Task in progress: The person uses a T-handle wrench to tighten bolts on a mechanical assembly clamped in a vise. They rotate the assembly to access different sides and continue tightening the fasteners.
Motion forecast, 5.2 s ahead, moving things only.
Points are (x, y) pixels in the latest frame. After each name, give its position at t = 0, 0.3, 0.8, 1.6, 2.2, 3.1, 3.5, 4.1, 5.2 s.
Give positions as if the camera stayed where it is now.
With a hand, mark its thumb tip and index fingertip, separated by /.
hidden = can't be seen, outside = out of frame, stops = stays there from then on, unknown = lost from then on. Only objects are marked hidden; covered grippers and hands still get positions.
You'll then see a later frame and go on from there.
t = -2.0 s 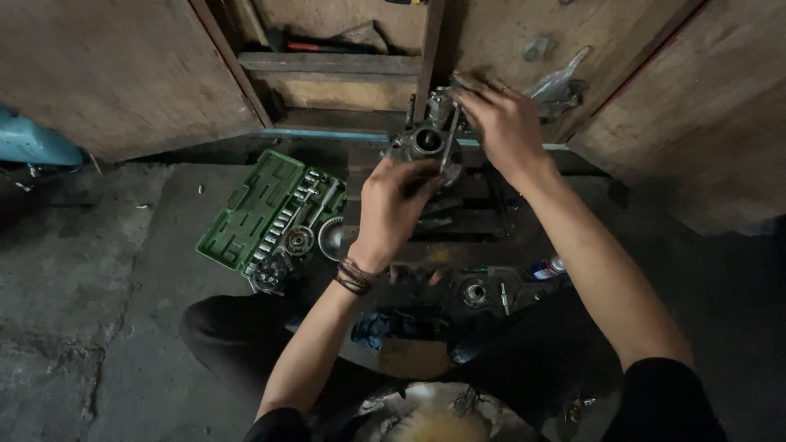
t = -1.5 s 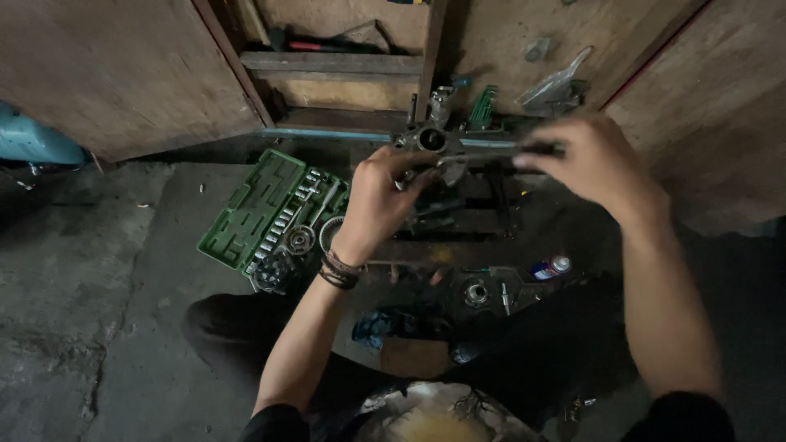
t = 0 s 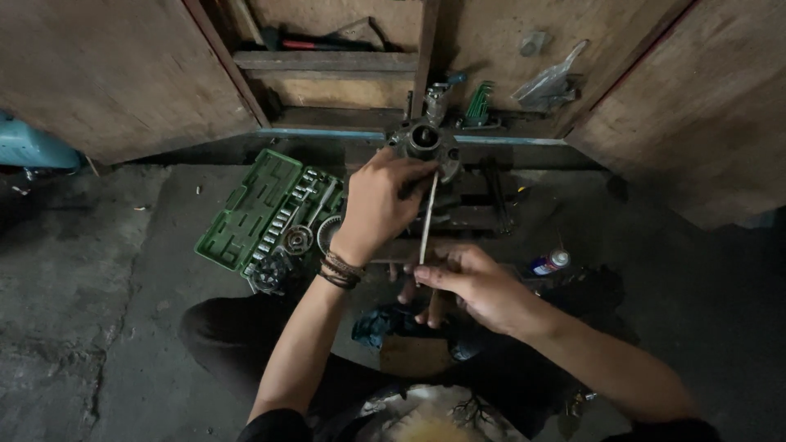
metal T-handle wrench: (427, 223) (448, 221) (471, 142) (443, 127) (480, 178) (455, 223) (447, 234) (431, 222) (448, 133)
right hand: (419, 272)/(406, 265) (454, 268)/(443, 269) (511, 129)/(506, 117) (455, 99)/(442, 79) (524, 201)/(518, 185) (458, 271)/(462, 245) (436, 301)/(443, 218) (412, 290)/(409, 275) (484, 99)/(462, 87)

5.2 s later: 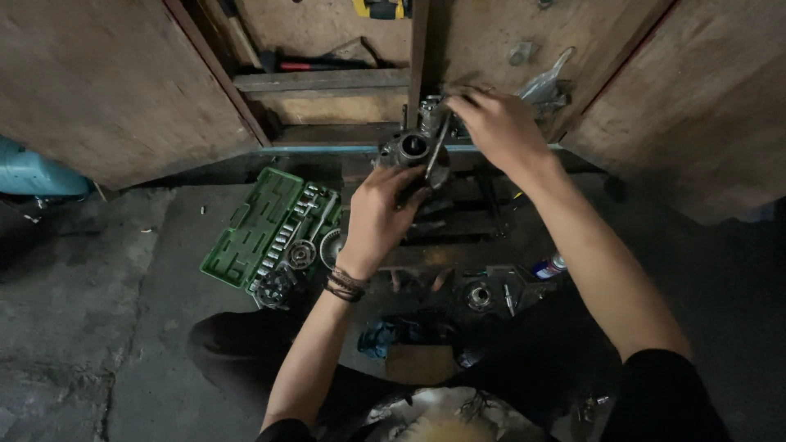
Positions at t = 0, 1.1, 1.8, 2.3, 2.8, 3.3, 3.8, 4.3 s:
metal T-handle wrench: (438, 142) (473, 177) (455, 223) (443, 232) (419, 224) (415, 222) (427, 228) (474, 166)
left hand: (422, 195)/(424, 169) (414, 182)/(417, 168) (422, 191)/(427, 177) (412, 201)/(436, 185) (412, 201)/(434, 186) (412, 195)/(433, 176) (417, 202)/(434, 185) (420, 189)/(430, 172)
right hand: (470, 108)/(449, 99) (513, 192)/(518, 165) (470, 271)/(466, 231) (447, 285)/(438, 266) (400, 286)/(401, 271) (397, 283)/(399, 271) (418, 288)/(420, 274) (508, 170)/(509, 147)

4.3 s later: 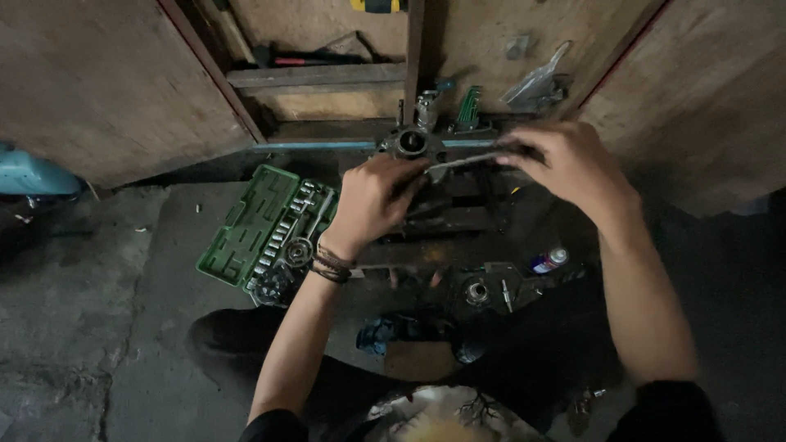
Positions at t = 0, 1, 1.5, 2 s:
metal T-handle wrench: (470, 160) (473, 176) (461, 214) (469, 211)
right hand: (505, 164)/(505, 141) (509, 193)/(513, 173) (481, 257)/(481, 238) (496, 246)/(499, 226)

